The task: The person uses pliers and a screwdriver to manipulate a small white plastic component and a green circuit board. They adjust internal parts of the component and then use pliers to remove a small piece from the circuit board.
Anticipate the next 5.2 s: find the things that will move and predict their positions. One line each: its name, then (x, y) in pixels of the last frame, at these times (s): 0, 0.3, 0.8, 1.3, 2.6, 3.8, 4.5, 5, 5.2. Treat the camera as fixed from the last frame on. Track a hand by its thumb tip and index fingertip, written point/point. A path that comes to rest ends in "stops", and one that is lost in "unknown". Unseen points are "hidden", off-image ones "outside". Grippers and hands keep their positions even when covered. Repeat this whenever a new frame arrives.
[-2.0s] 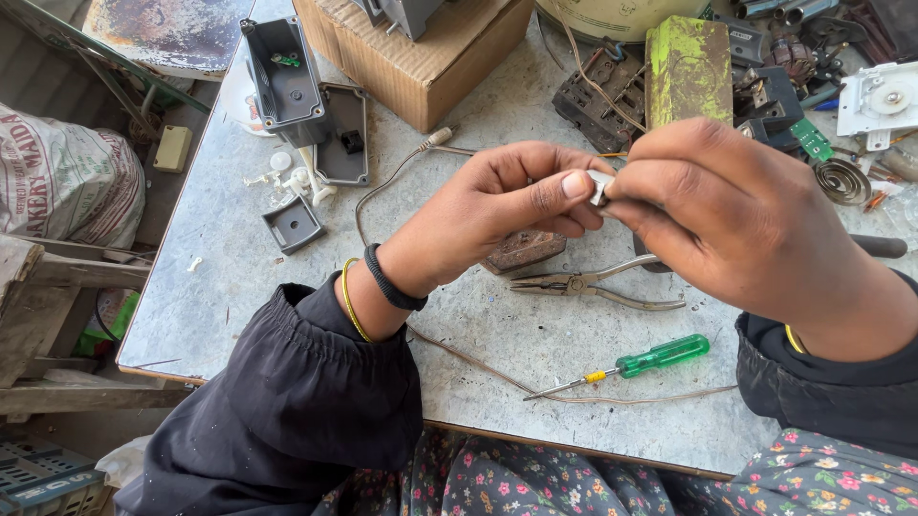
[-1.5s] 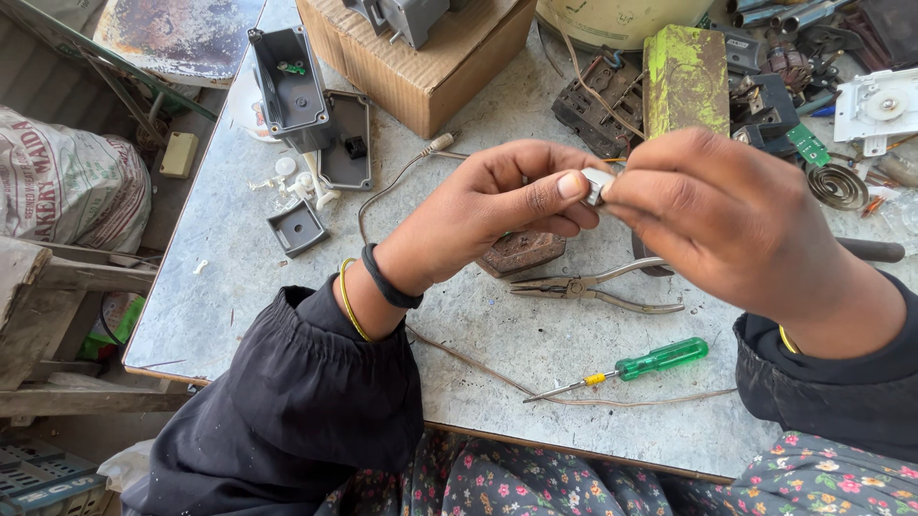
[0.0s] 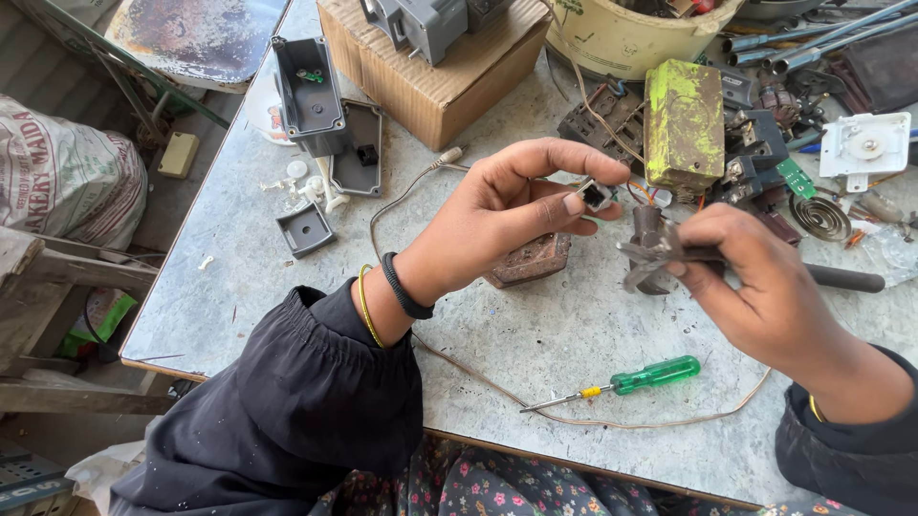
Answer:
small white plastic component: (595, 195) (611, 216) (603, 199) (599, 201) (577, 150) (569, 192) (578, 170) (568, 219) (557, 249)
metal long-nose pliers: (653, 255) (636, 260) (622, 250) (607, 252) (616, 228) (637, 252) (638, 242) (623, 284) (614, 305)
left hand: (577, 206)/(605, 174) (595, 227)/(628, 189) (583, 211)/(613, 171) (589, 218)/(604, 174) (549, 145)/(591, 142) (565, 218)/(589, 175) (563, 192)/(588, 160) (556, 222)/(579, 217) (547, 246)/(568, 255)
right hand: (677, 270)/(680, 246) (651, 283)/(638, 260) (635, 281)/(604, 263) (626, 298)/(585, 274) (659, 280)/(622, 233) (649, 273)/(646, 305) (647, 267)/(643, 291) (651, 296)/(650, 343) (649, 313)/(648, 359)

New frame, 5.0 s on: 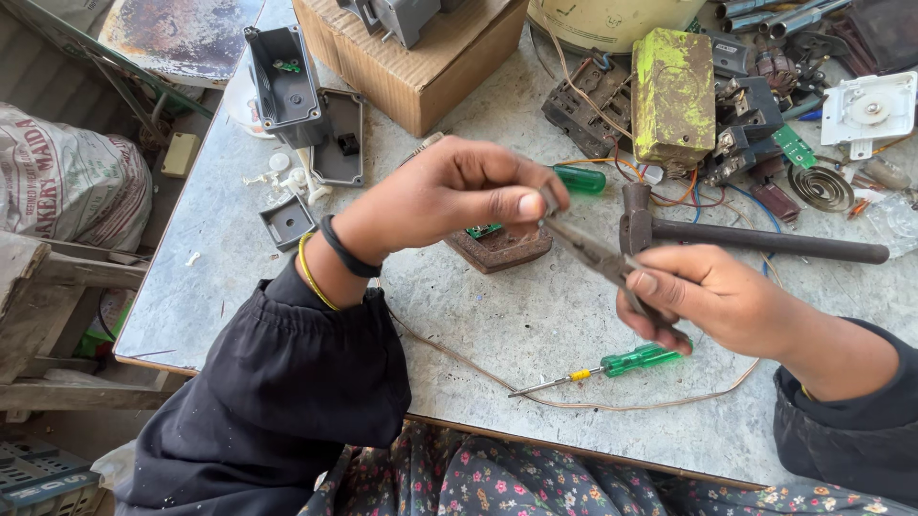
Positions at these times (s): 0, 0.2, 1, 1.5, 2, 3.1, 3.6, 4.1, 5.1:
small white plastic component: (548, 202) (536, 233) (568, 156) (532, 129) (547, 133) (574, 157) (558, 153) (559, 158) (564, 160)
metal long-nose pliers: (614, 267) (606, 288) (617, 248) (604, 208) (626, 200) (645, 191) (651, 190) (645, 205) (640, 232)
left hand: (534, 206)/(560, 200) (524, 231)/(551, 240) (547, 162)/(582, 146) (537, 155)/(551, 102) (518, 141)/(550, 106) (558, 187)/(560, 144) (559, 181)/(551, 132) (552, 170)/(564, 138) (560, 184)/(567, 144)
right hand: (641, 278)/(643, 326) (639, 295)/(641, 342) (663, 252)/(663, 304) (634, 243)/(605, 254) (607, 269)/(608, 221) (637, 239)/(653, 216) (654, 221)/(690, 217) (648, 235)/(679, 233) (676, 235)/(668, 286)

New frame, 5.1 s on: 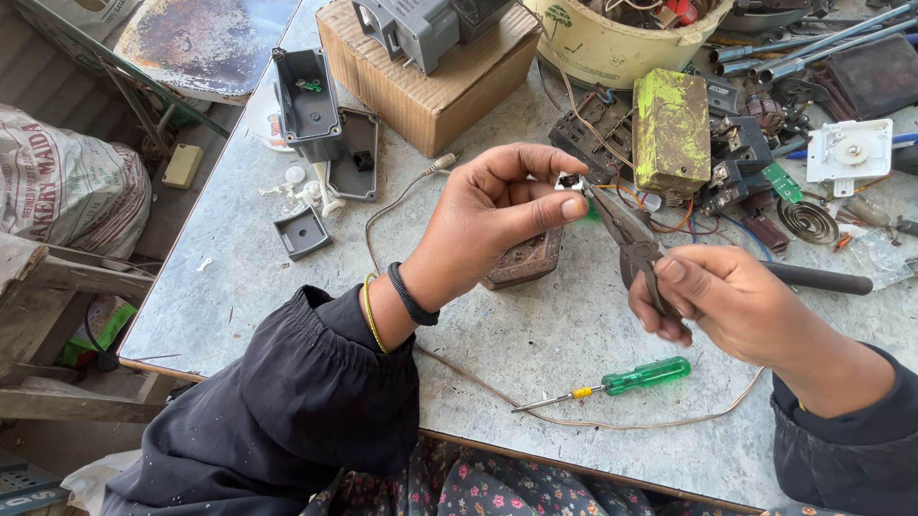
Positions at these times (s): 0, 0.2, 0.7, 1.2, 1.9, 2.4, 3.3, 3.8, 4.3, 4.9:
small white plastic component: (571, 183) (541, 150) (574, 166) (577, 180) (578, 190) (546, 163) (558, 171) (552, 172) (567, 183) (565, 188)
metal long-nose pliers: (640, 255) (648, 236) (655, 218) (653, 225) (673, 209) (633, 264) (563, 315) stops
green screwdriver with yellow collar: (615, 383) (615, 383) (615, 383) (615, 383) (615, 383) (615, 383) (594, 383) (698, 255) (678, 261) (682, 279)
left hand: (567, 206)/(575, 169) (544, 173)/(551, 135) (554, 188)/(583, 148) (557, 193)/(578, 169) (561, 197)/(580, 179) (550, 182)/(547, 148) (552, 193)/(560, 153) (531, 171)/(564, 156) (551, 193)/(572, 168) (554, 204)/(573, 174)
right hand: (673, 259)/(665, 308) (681, 253)/(663, 294) (655, 276)/(652, 251) (660, 268)/(672, 242) (673, 243)/(692, 227) (658, 297)/(666, 274) (618, 411)/(610, 383) (695, 274)/(688, 222) (668, 292)/(656, 231) (688, 302)/(655, 242)

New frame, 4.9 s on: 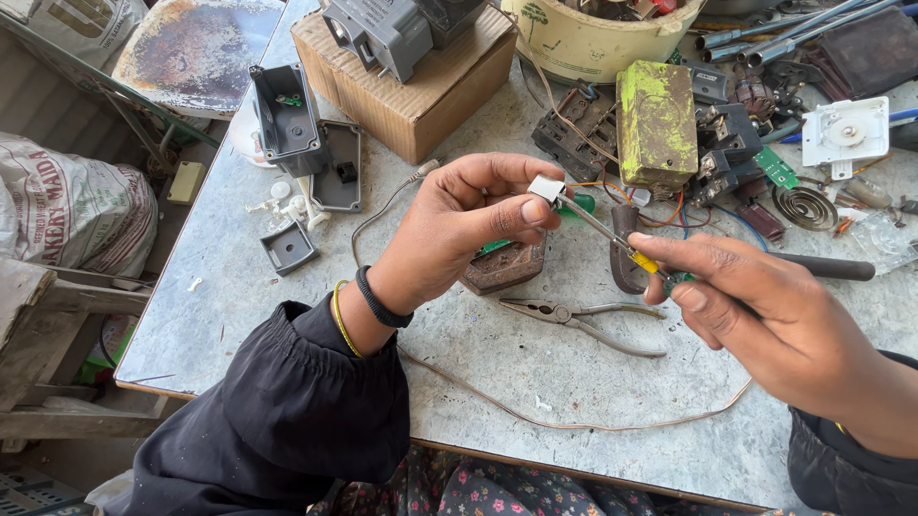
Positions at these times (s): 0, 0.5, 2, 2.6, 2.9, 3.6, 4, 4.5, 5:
small white plastic component: (546, 191) (558, 204) (551, 205) (549, 201) (559, 210) (517, 281) (503, 315) (484, 369) hidden
green screwdriver with yellow collar: (668, 280) (662, 264) (641, 252) (647, 263) (650, 268) (629, 357) (628, 403) (583, 478) (530, 397)
left hand: (536, 208)/(555, 175) (547, 226)/(560, 191) (542, 224)/(554, 189) (546, 222)/(558, 179) (502, 170)/(532, 127) (413, 413)/(409, 424) outside/(454, 502) (370, 385)/(398, 334) (419, 305)/(478, 327)
right hand: (680, 301)/(642, 241) (655, 303)/(640, 241) (630, 280)/(611, 239) (630, 280)/(614, 231) (633, 277)/(621, 232) (600, 343)/(585, 305) (595, 381)/(580, 342) (584, 438)/(561, 398) (558, 399)/(505, 360)

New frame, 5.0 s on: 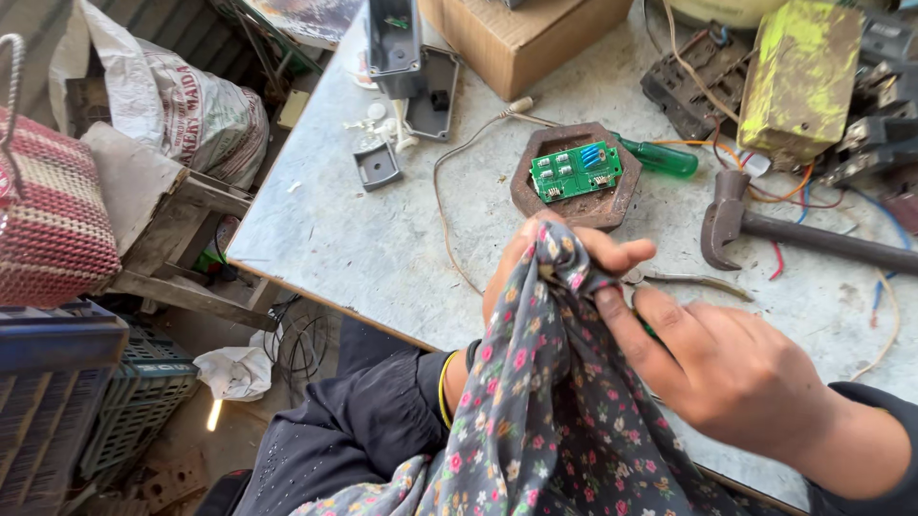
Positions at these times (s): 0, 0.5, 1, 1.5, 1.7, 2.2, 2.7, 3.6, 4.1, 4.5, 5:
small white plastic component: hidden hidden hidden hidden (606, 274) (596, 254) (595, 257) hidden hidden hidden hidden
green screwdriver with yellow collar: (645, 322) (646, 324) (697, 313) (699, 330) (700, 334) (713, 336) (713, 337) (695, 339) (694, 363) (697, 331) (689, 364)
left hand: (525, 221)/(587, 251) (519, 221)/(591, 275) (597, 265)/(624, 227) (592, 280)/(603, 235) (573, 269)/(594, 231) (598, 277)/(583, 217) (589, 276)/(571, 217) (619, 311)/(583, 286) (604, 320)/(591, 286) (618, 304)/(609, 263) (594, 316)/(601, 285)
right hand: (656, 341)/(610, 289) (628, 339)/(615, 306) (679, 330)/(678, 280) (682, 358)/(679, 303) (686, 363)/(682, 305) (693, 361)/(690, 304) (694, 364)/(689, 306) (682, 366)/(673, 313) (694, 351)/(658, 310) (682, 339)/(667, 297) (698, 354)/(643, 313)

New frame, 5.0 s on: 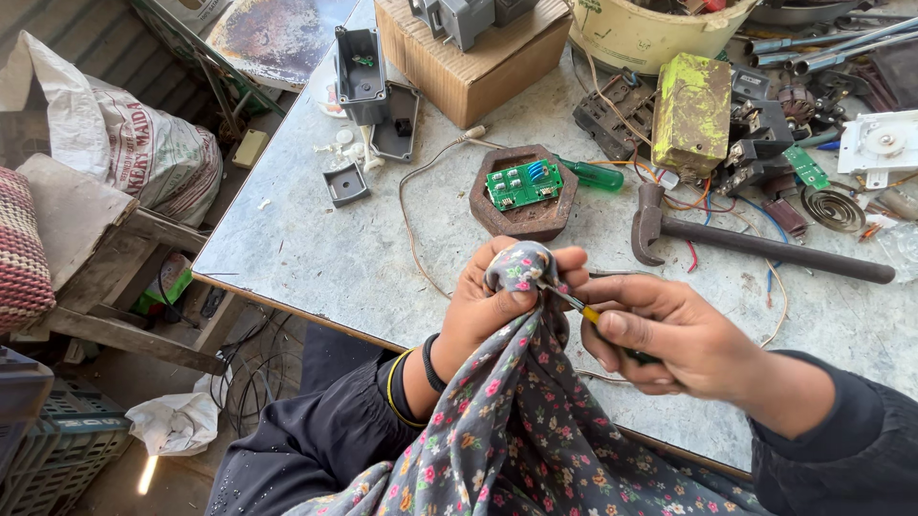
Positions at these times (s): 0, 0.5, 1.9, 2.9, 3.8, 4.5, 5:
small white plastic component: hidden (547, 247) (547, 242) hidden (596, 297) (602, 307) (589, 296)
green screwdriver with yellow collar: (611, 331) (619, 295) (636, 305) (652, 299) (662, 282) (660, 289) (651, 295)
left hand: (526, 284)/(531, 262) (513, 248)/(542, 209) (546, 264)/(561, 242) (577, 307)/(583, 279) (518, 247)/(534, 236) (590, 328)/(595, 296) (574, 300)/(600, 293)
right hand: (616, 320)/(573, 295) (605, 304)/(578, 271) (613, 314)/(603, 289) (608, 303)/(608, 280) (617, 286)/(624, 282) (617, 286)/(631, 283) (598, 320)/(604, 284)

